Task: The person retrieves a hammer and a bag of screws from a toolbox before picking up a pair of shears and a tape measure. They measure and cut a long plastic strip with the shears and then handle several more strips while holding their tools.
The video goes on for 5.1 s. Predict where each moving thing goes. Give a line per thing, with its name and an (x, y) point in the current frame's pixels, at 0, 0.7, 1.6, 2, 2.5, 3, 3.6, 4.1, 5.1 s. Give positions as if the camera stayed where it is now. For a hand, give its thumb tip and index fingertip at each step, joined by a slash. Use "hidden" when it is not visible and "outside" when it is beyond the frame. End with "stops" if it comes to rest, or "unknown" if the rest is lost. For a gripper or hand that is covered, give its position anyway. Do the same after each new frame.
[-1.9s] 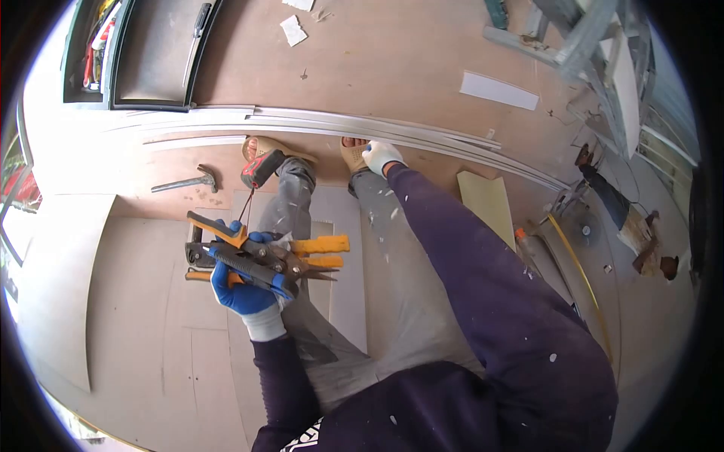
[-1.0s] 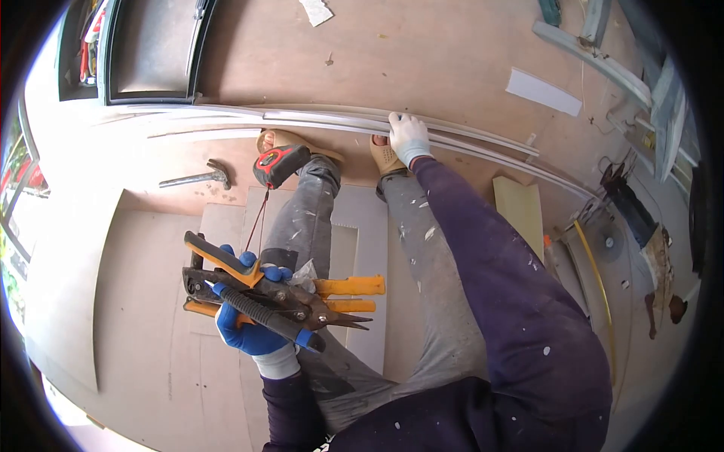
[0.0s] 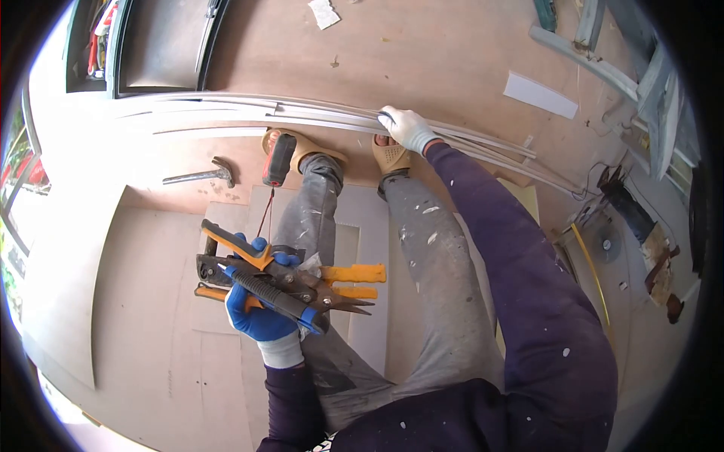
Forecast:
bunch of hand tools (shears, riveter, knife): (281, 285) (276, 284) (273, 284) (278, 286) (281, 298) (277, 298) (278, 298) (277, 302) (273, 302)
red and black tape measure: (278, 159) (267, 168) (258, 161) (258, 163) (293, 175) (266, 176) (274, 172) (268, 165) (253, 168)
bundle of long white plastic strips: (387, 118) (375, 119) (359, 124) (366, 124) (409, 126) (389, 72) (371, 115) (377, 96) (362, 112)
clear plastic bag of screws: (310, 264) (308, 271) (302, 267) (306, 268) hidden hidden (311, 287) (308, 288) (303, 287)
left hand: (233, 288)/(240, 237) (234, 284)/(246, 241) (232, 290)/(236, 242) (230, 291)/(235, 247) (239, 305)/(263, 260) (233, 298)/(251, 258) (235, 305)/(240, 255) (238, 308)/(240, 258) (233, 310)/(237, 255)
right hand: (381, 118)/(384, 112) (363, 113)/(374, 127) (359, 138)/(365, 119) (363, 143)/(366, 121) (369, 132)/(376, 116) (365, 76)/(367, 64) (352, 111)/(356, 106) (361, 96)/(365, 84) (360, 111)/(358, 99)

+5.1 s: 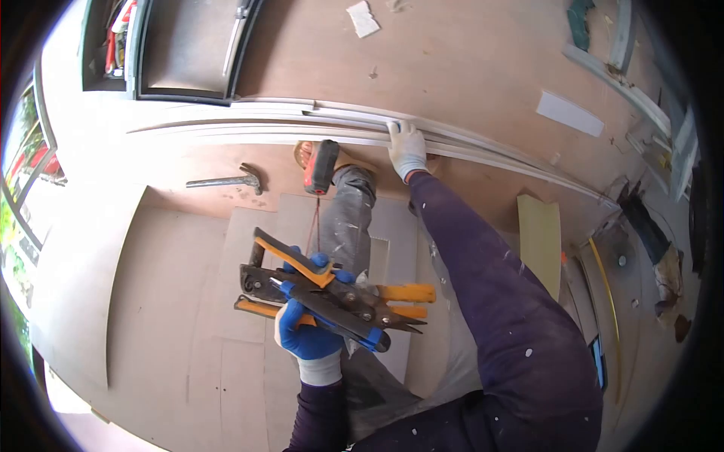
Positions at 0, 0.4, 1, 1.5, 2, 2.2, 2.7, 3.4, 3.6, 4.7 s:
bunch of hand tools (shears, riveter, knife): (331, 297) (323, 298) (334, 308) (427, 415) outside (447, 449) (355, 416) outside outside (120, 450)
red and black tape measure: (321, 167) (303, 176) (301, 121) (280, 186) (556, 325) (504, 259) (407, 207) (398, 319) (243, 399) (81, 404)
bundle of long white plastic strips: (396, 136) (403, 149) (433, 104) (458, 58) (502, 24) (504, 33) (525, 61) (490, 67) (449, 45) outside
left hand: (290, 304)/(294, 252) (293, 304)/(295, 258) (267, 337)/(270, 253) outside/(230, 423) unknown
right hand: (393, 135)/(391, 124) (397, 160)/(399, 144) (437, 115)/(444, 96) (460, 79)/(445, 37) (509, 43)/(494, 12) (506, 42)/(496, 14) (520, 53)/(516, 36) (485, 70)/(485, 56) (445, 51)/(444, 35) outside

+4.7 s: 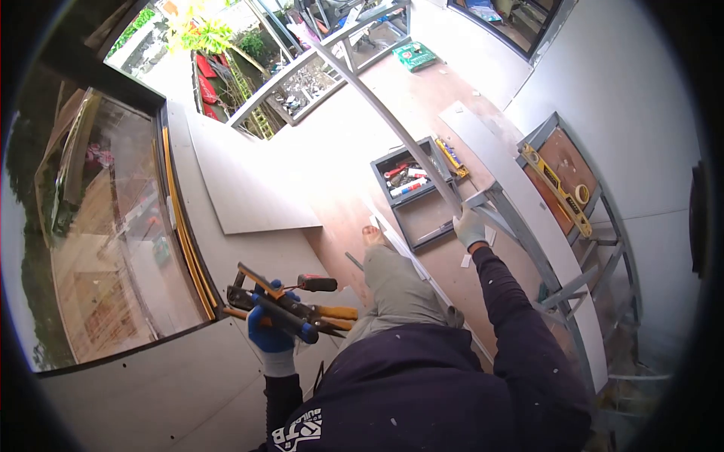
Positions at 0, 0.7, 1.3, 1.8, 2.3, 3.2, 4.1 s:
bunch of hand tools (shears, riveter, knife): (287, 310) (260, 176) (235, 138) (218, 121) (228, 83) (209, 59) (307, 32)
red and black tape measure: (318, 284) (285, 173) (266, 159) (249, 116) (268, 94) (235, 67) (327, 50)
bundle of long white plastic strips: (458, 210) (445, 225) (378, 170) (324, 113) (335, 103) (398, 154) (428, 178)
left hand: (258, 308)/(264, 280) (226, 190)/(238, 178) (215, 149)/(230, 140) (219, 125)/(217, 112) (220, 85)/(229, 82) (202, 67)/(215, 65) (296, 43)/(305, 53)
right hand: (455, 216)/(461, 207) (441, 216)/(447, 211) (365, 157)/(374, 152) (309, 94)/(313, 94) (322, 84)/(325, 85) (375, 133)/(383, 125) (423, 156)/(431, 149)

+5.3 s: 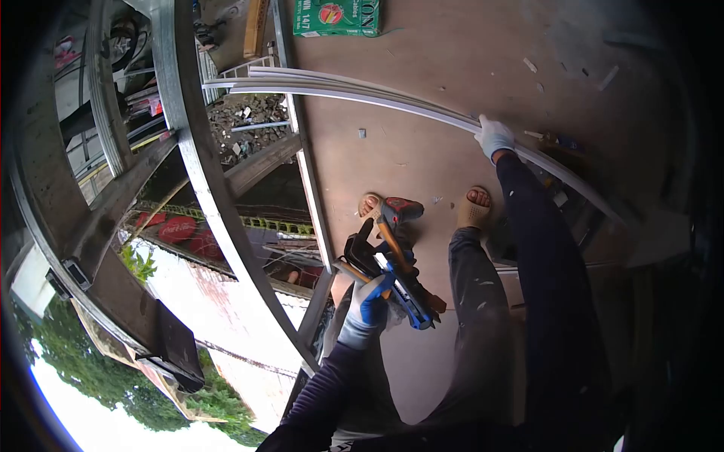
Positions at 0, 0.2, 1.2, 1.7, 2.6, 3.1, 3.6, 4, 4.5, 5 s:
bunch of hand tools (shears, riveter, knife): (393, 275) (373, 255) (352, 107) (353, 89) stops
red and black tape measure: (400, 210) (383, 197) hidden hidden (392, 172) (405, 195) (350, 128) (371, 132) stops
bundle of long white plastic strips: (475, 127) (444, 97) (480, 102) stops
clear plastic bag of screws: hidden hidden (358, 130) (355, 112) (408, 242) (461, 257) (481, 284) (516, 304) (538, 411) outside
left hand: (388, 279)/(396, 253) (362, 256)/(379, 235) (339, 93)/(332, 96) (335, 75)/(339, 81) (382, 208)/(377, 197) (398, 229)/(403, 216) (366, 154)/(365, 141) (376, 191)/(382, 179) (556, 387)/(556, 376) outside/(581, 451)
right hand: (478, 136)/(483, 121) (439, 104)/(447, 85) (437, 252)/(443, 241) (444, 243)/(450, 229) (438, 239)/(410, 243) (459, 260)/(455, 258) (482, 293)/(480, 289) (516, 317)/(513, 300) (563, 409)/(560, 385) outside/(595, 448)

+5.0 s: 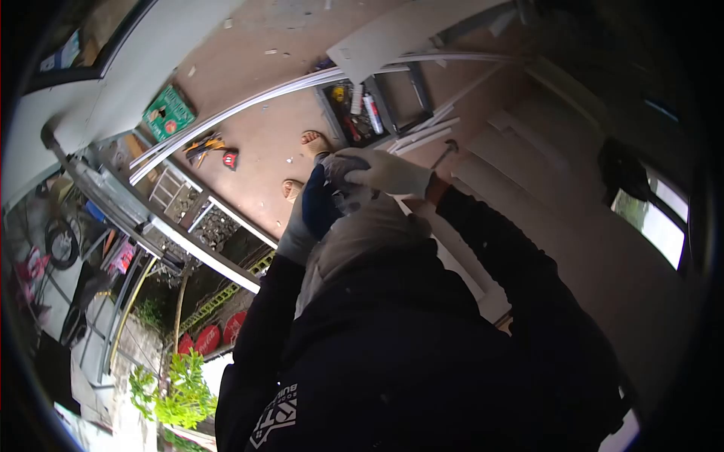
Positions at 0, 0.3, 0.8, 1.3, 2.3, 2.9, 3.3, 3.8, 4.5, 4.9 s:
clear plastic bag of screws: (345, 181) (429, 189) (414, 230) (414, 237) (413, 264) hidden hidden hidden hidden hidden
left hand: (318, 168)/(342, 167) (393, 215)/(377, 214) (379, 222)/(369, 227) (390, 226)/(383, 223) (409, 244)/(401, 236) (400, 245)/(390, 237) (372, 225)/(373, 213) (375, 239)/(376, 234) (412, 252)/(411, 249) unknown
right hand: (350, 178)/(339, 155) (431, 186)/(417, 171) (425, 229)/(409, 218) (416, 240)/(407, 233) (406, 261)/(399, 250) (387, 229)/(390, 219) (395, 247)/(389, 244) (397, 273)/(401, 260) (427, 270)/(424, 262) (455, 259)/(449, 253)

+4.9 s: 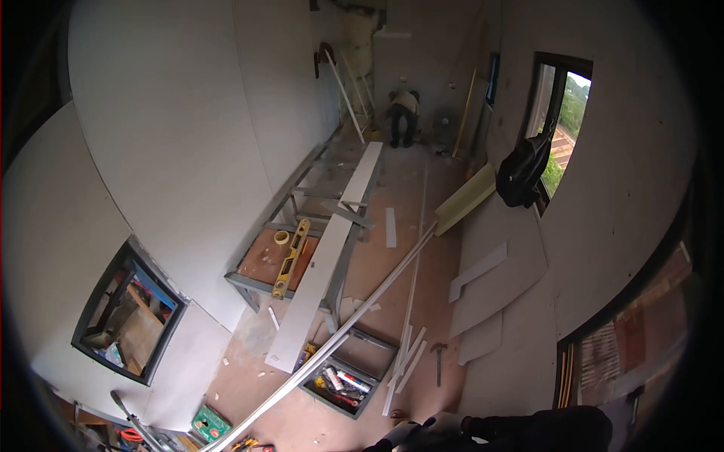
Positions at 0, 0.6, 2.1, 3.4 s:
right hand: (423, 431)/(422, 430) (449, 412)/(450, 417) (423, 412)/(424, 416) (463, 340)/(464, 341)

